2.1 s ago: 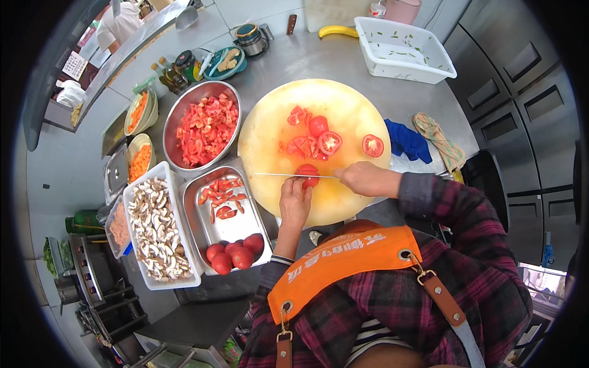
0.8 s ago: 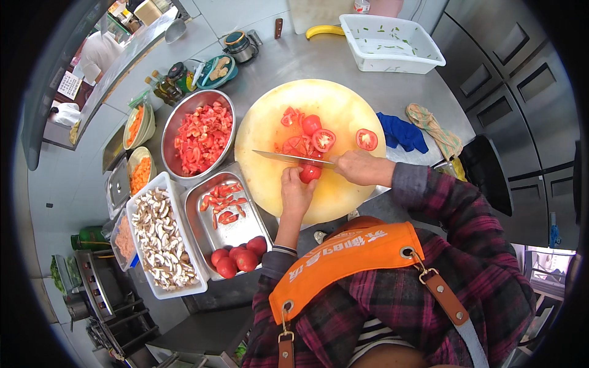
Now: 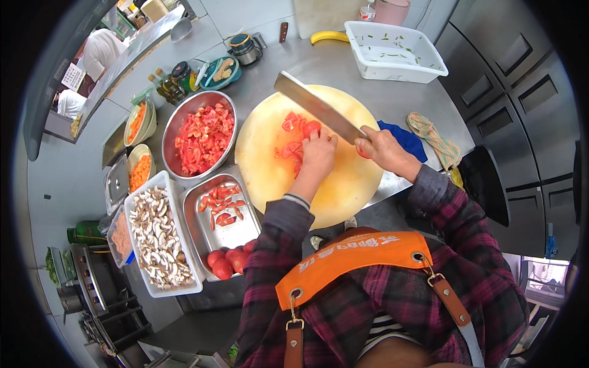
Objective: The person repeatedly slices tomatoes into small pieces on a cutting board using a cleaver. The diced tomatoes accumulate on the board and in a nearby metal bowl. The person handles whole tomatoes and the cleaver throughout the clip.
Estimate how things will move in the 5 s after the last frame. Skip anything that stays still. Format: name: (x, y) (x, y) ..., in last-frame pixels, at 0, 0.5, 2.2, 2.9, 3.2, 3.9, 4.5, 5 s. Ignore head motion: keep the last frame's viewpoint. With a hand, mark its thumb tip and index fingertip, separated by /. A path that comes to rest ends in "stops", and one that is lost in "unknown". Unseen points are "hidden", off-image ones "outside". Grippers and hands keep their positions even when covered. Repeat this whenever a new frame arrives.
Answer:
steel cleaver: (320, 109) (305, 185) (291, 166) (306, 174) (298, 170) (342, 107) (305, 184) (297, 188)
tomato half: (322, 143) (283, 194) (307, 186) (312, 184) (313, 186) hidden hidden hidden
tomato half: (312, 128) (312, 128) (312, 128) (312, 128) (312, 128) (322, 129) (306, 194) (306, 193)
left hand: (327, 156)/(329, 139) (296, 194)/(274, 188) (307, 194)/(303, 187) (313, 192)/(307, 185) (313, 192)/(307, 184) (324, 137)/(318, 121) (311, 207)/(304, 194) (311, 204)/(305, 193)
right hand: (357, 143)/(361, 139) (341, 186)/(338, 181) (338, 183)/(334, 174) (349, 180)/(347, 174) (331, 185)/(329, 179) (367, 147)/(368, 149) (356, 188)/(353, 184) (344, 195)/(337, 188)

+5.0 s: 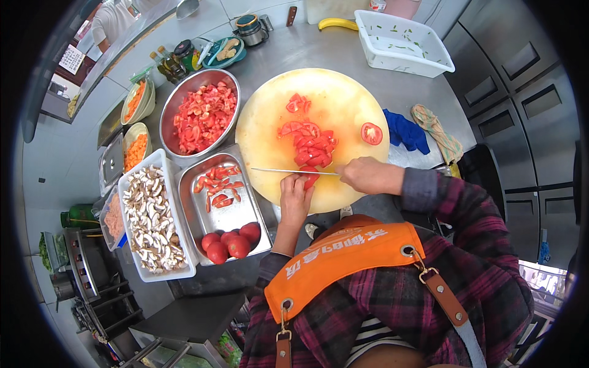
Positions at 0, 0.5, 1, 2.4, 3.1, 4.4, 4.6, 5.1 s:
steel cleaver: (298, 171) (292, 174) (312, 158) (337, 80) (315, 165) (303, 172) (296, 172) (319, 159)
tomato half: (372, 133) (372, 133) (372, 133) (376, 136) (310, 178) (311, 175) (312, 174) (317, 172)
left hand: (311, 189)/(306, 177) (306, 191)/(304, 184) (318, 184)/(310, 170) (364, 146)/(370, 136) (317, 185)/(302, 167) (309, 188)/(306, 181) (310, 188)/(306, 180) (320, 179)/(311, 166)
right hand: (347, 180)/(339, 174) (333, 186)/(329, 179) (357, 171)/(356, 165) (374, 115)/(374, 114) (348, 168)/(345, 166) (351, 180)/(350, 175) (336, 184)/(337, 177) (364, 170)/(361, 162)

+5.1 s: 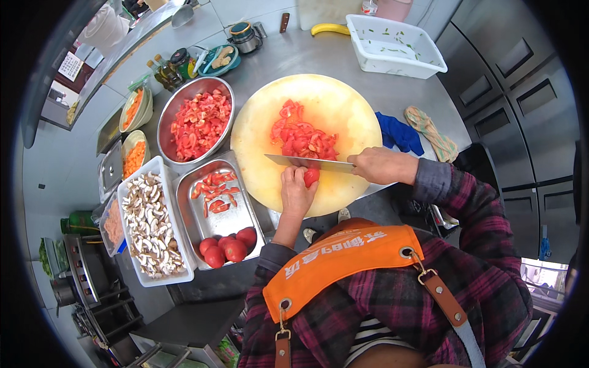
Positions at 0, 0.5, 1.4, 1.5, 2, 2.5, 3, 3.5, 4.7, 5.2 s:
steel cleaver: (312, 164) (309, 168) (310, 162) (312, 152) (309, 158) (315, 164) (298, 168) (302, 159) (275, 170) (278, 133)
red tomato: (235, 250) (235, 250) (234, 245) (232, 238) (299, 173) (301, 175) (304, 172) (311, 170) (295, 187) (310, 157)
left hand: (315, 183)/(305, 170) (309, 187)/(303, 176) (249, 244)/(230, 233) (250, 231)/(229, 221) (307, 182)/(296, 173) (307, 183)/(299, 173) (309, 185)/(304, 174) (317, 176)/(308, 166) (296, 192)/(289, 184) (282, 170)/(281, 166)
right hand: (357, 173)/(354, 165) (350, 176)/(350, 171) (348, 166)/(342, 158) (348, 158)/(342, 151) (355, 170)/(351, 162) (364, 173)/(364, 168) (337, 179)/(338, 175) (336, 175)/(336, 168) (311, 180)/(312, 175) (318, 160)/(318, 154)

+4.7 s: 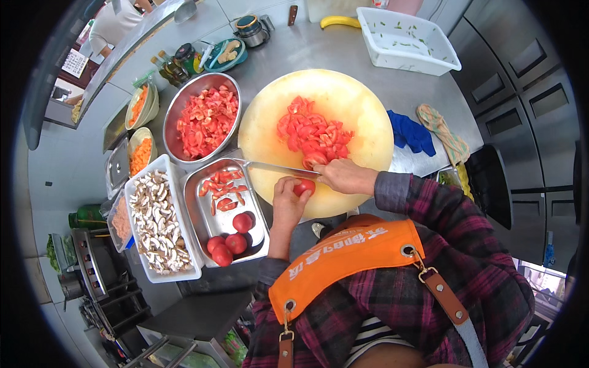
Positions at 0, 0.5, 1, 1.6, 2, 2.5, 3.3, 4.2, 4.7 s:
steel cleaver: (283, 169) (286, 133) (307, 178) (312, 162) (305, 169) (291, 174) (299, 174) (297, 133) (300, 188)
red tomato: (304, 188) (319, 158) (319, 158) (319, 158) (319, 158) (319, 158) (319, 158) hidden hidden
red tomato: (243, 222) (243, 222) (238, 221) (290, 181) (290, 185) (293, 184) (297, 193) (303, 194) (303, 194)
red tomato: (222, 255) (222, 255) (222, 255) (222, 255) (222, 255) (222, 255) (222, 255) (222, 255) (240, 230)
left hand: (305, 191)/(297, 183) (290, 168)/(290, 164) (253, 222)/(238, 210) (297, 190)/(285, 175) (296, 187)/(286, 179) (299, 188)/(290, 182) (307, 198)/(289, 186) (299, 176)/(294, 167) (234, 228)/(215, 217)
right hand: (320, 180)/(321, 174) (327, 161)/(328, 155) (346, 184)/(348, 180) (349, 178)/(352, 174) (352, 181)/(352, 174) (334, 187)/(329, 179) (341, 188)/(339, 181) (333, 160)/(327, 152) (342, 191)/(345, 189)

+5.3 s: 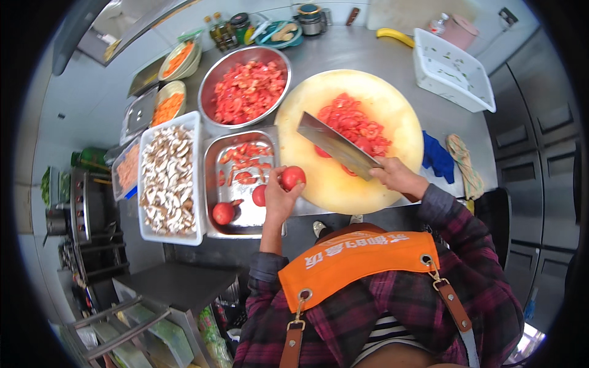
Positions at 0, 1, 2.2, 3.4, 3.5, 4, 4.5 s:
steel cleaver: (338, 146) (320, 158) (322, 162) (334, 183) (339, 165) (344, 144) (344, 151)
red tomato: (293, 178) (320, 170) (324, 182) (345, 165) hidden hidden hidden
red tomato: (260, 195) (260, 195) (260, 195) (267, 189) (266, 187) (279, 173) (344, 171)
left hand: (300, 184)/(283, 168) (325, 174)/(311, 164) (329, 192)/(314, 174) (273, 191)/(256, 183) (276, 188)/(257, 181) (284, 183)/(269, 166) (336, 188)/(341, 175)
right hand: (372, 172)/(372, 170) (355, 184)/(350, 171) (353, 185)/(351, 176) (371, 199)/(371, 193) (373, 186)/(373, 179) (374, 168)/(374, 165) (382, 180)/(382, 172)

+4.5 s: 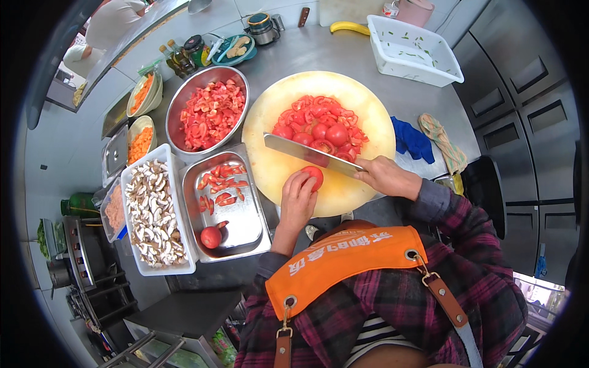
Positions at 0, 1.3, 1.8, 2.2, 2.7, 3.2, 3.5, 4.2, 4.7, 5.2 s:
steel cleaver: (313, 155) (317, 161) (310, 169) (292, 163) (305, 128) (316, 189) (317, 164) (319, 158) (332, 176) (301, 171)
red tomato: (311, 178) (313, 185) (317, 185) (320, 186) (298, 190) (298, 190) hidden hidden hidden hidden
red tomato: (211, 237) (211, 237) (211, 237) (211, 237) (211, 237) (211, 233) (216, 221) (315, 181) stops
left hand: (313, 192)/(316, 179) (318, 194)/(315, 179) (312, 197)/(306, 183) (308, 196)/(303, 185) (303, 172)/(301, 170) (220, 236)/(210, 228) (226, 222)/(207, 212) (316, 194)/(311, 174) (322, 193)/(318, 180) (324, 192)/(319, 179)
right hand: (357, 176)/(355, 168) (347, 182)/(343, 170) (347, 186)/(346, 180) (330, 179)/(326, 169) (345, 163)/(345, 160) (357, 196)/(355, 189) (357, 178)/(356, 171) (356, 178)/(355, 172) (380, 190)/(381, 184) (341, 186)/(339, 180)

